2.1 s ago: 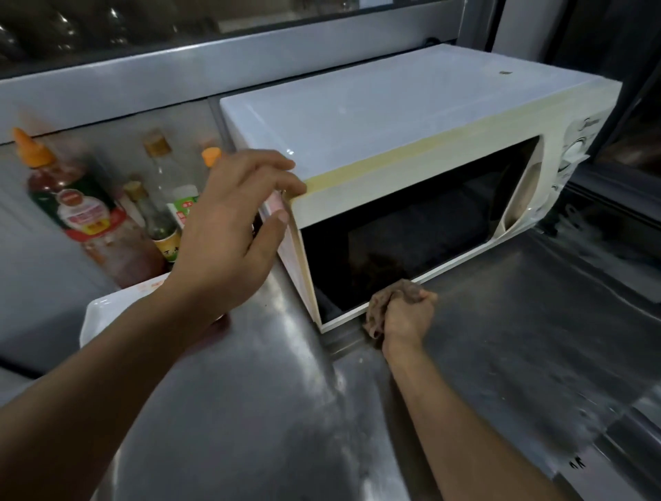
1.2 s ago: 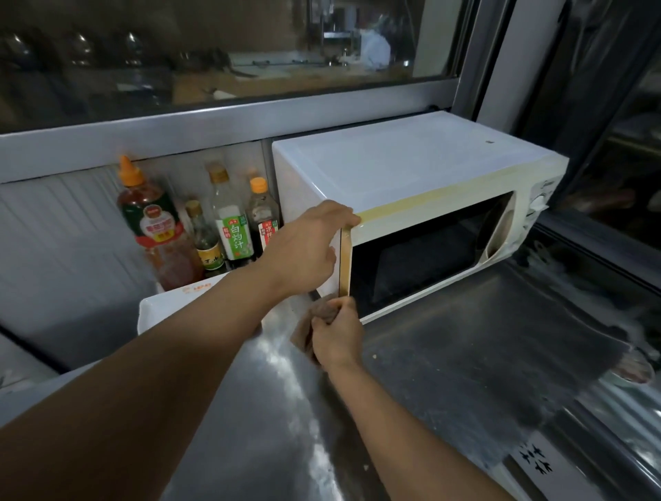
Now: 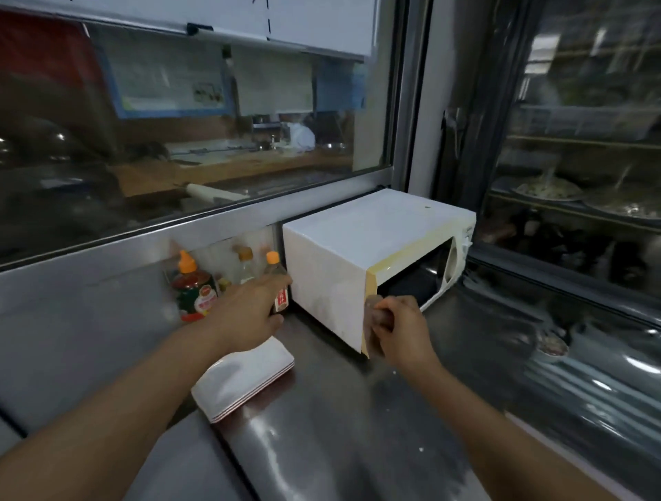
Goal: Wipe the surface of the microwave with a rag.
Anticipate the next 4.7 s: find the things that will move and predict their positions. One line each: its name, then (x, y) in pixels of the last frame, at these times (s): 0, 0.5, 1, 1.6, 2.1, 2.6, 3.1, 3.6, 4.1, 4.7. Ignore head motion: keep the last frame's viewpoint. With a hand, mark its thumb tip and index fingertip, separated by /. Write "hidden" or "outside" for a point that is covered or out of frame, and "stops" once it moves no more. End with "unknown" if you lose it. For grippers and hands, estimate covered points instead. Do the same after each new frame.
brown rag: (376, 320) (365, 279) (359, 267) (343, 298) (326, 257) (323, 245) (307, 248) (300, 250) (289, 231) (290, 241)
left hand: (280, 313)/(293, 271) (280, 312)/(293, 278) (296, 277)/(308, 246) (291, 255)/(306, 225) (283, 251)/(297, 221) (282, 253)/(296, 222) (278, 257)/(295, 223) (271, 255)/(287, 217) (271, 260)/(286, 217) (272, 265)/(288, 220)
right hand: (374, 321)/(371, 307) (371, 294)/(365, 280) (356, 292)/(346, 271) (347, 325)/(330, 302) (328, 285)/(318, 261) (322, 277)/(311, 256) (309, 272)/(305, 254) (300, 276)/(300, 262) (289, 255)/(291, 242) (292, 261)/(293, 248)

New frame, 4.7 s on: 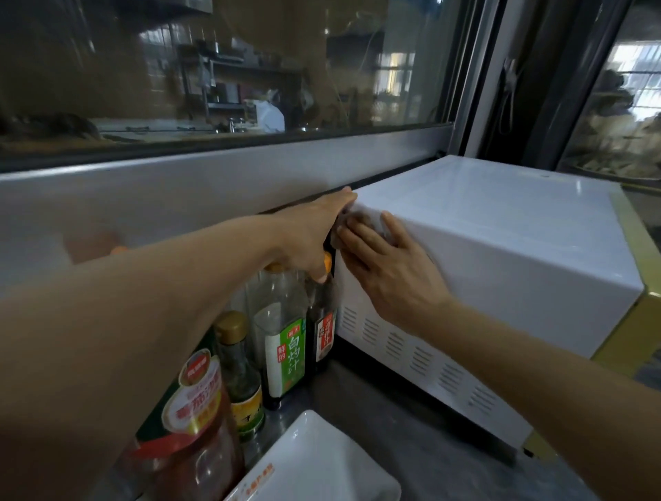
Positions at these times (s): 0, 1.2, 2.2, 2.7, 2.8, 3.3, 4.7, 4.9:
brown rag: (354, 228) (427, 311) (614, 299) (586, 312) (529, 344) (452, 337) (370, 326) (399, 341)
left hand: (327, 279)/(351, 187) (384, 297)/(405, 198) (384, 299)/(400, 202) (380, 296)/(399, 203) (379, 295)/(400, 203) (355, 278)/(383, 193) (338, 267)/(381, 192) (337, 266)/(380, 192)
right hand: (367, 270)/(354, 243) (451, 364)/(423, 328) (589, 344)/(605, 291) (589, 372)/(564, 317) (545, 403)/(513, 348) (456, 376)/(430, 335) (394, 370)/(376, 336) (408, 378)/(387, 343)

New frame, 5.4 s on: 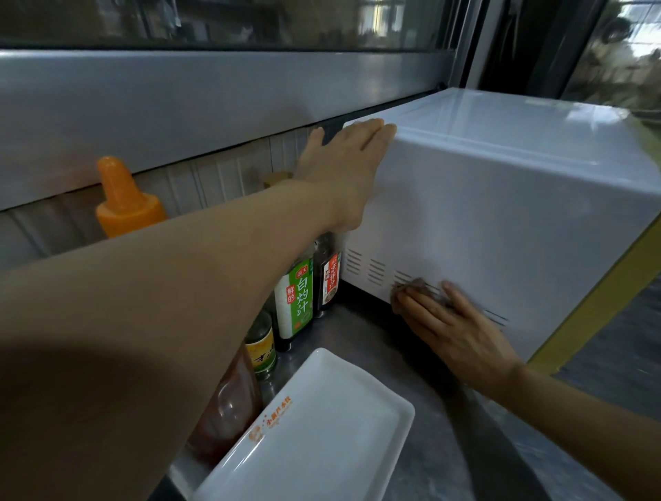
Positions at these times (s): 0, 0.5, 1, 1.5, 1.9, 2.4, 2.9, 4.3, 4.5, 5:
brown rag: (415, 295) (467, 316) (418, 274) (399, 271) (464, 320) (503, 341) (491, 334) (552, 362) (555, 350) (544, 375)
left hand: (345, 200)/(386, 113) (348, 202)/(387, 115) (388, 218)/(434, 121) (392, 224)/(429, 128) (394, 223)/(428, 127) (394, 224)/(425, 130) (393, 221)/(428, 126) (447, 237)/(516, 141) (442, 234)/(514, 137) (392, 227)/(445, 131)
right hand: (456, 336)/(417, 305) (501, 356)/(460, 316) (440, 310)/(408, 279) (419, 310)/(396, 281) (485, 351)/(447, 322) (547, 382)/(500, 343) (534, 386)/(493, 352) (559, 365)/(557, 355) (562, 343)/(573, 334) (561, 370)/(566, 363)

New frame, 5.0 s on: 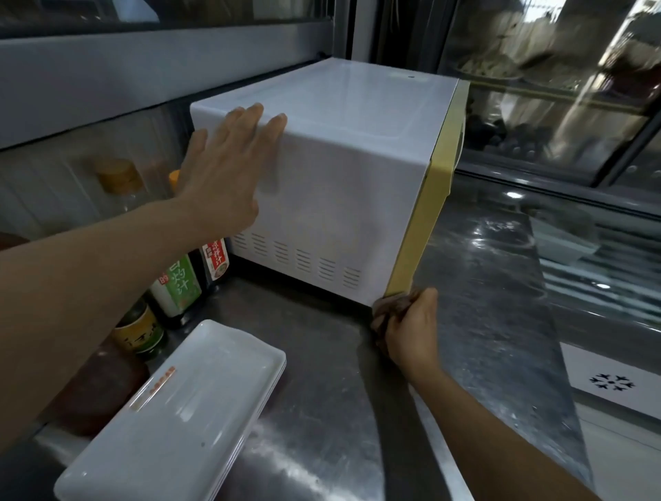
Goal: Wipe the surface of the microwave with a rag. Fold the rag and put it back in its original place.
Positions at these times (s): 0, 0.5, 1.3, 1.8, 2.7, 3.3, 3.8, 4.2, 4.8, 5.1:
brown rag: (390, 311) (361, 297) (277, 259) (352, 294) (399, 314) (519, 324) hidden hidden hidden outside
left hand: (250, 204)/(278, 113) (239, 199)/(275, 110) (244, 202)/(275, 111) (242, 204)/(274, 112) (267, 231)/(276, 133) (436, 334)/(394, 225) unknown
right hand: (403, 305)/(403, 300) (345, 310)/(354, 285) (285, 289)/(274, 275) (361, 314)/(348, 296) (422, 352)/(409, 322) (543, 298)/(538, 292) unknown

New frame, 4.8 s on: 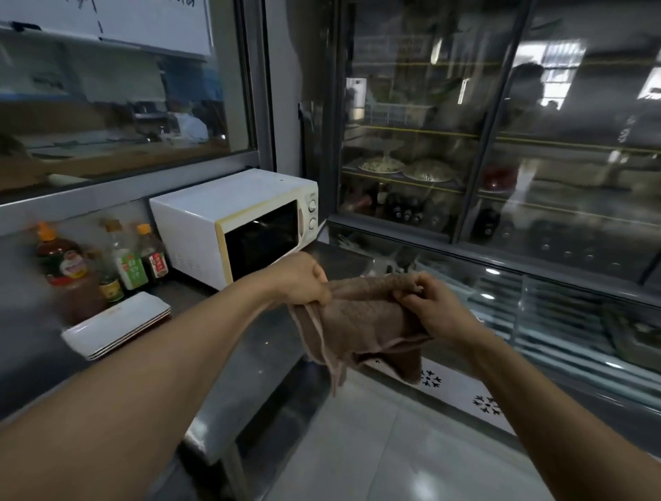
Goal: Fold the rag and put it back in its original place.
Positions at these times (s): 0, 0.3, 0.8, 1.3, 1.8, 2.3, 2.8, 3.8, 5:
brown rag: (362, 322) (412, 298) (419, 246) (421, 202) (431, 205) (401, 252) (384, 305) (354, 366) (324, 377)
left hand: (328, 300)/(331, 299) (374, 266)/(377, 271) (394, 256)/(384, 228) (386, 202)/(392, 193) (404, 197)/(407, 201) (376, 251)/(379, 253) (359, 310)/(358, 316) (332, 371)/(327, 380) (306, 381)/(301, 381)
right hand: (393, 288)/(392, 289) (444, 278)/(429, 278) (439, 239)/(437, 231) (447, 208)/(444, 204) (436, 209)/(435, 203) (405, 258)/(402, 249) (388, 300)/(384, 292) (359, 358)/(353, 351) (332, 372)/(324, 359)

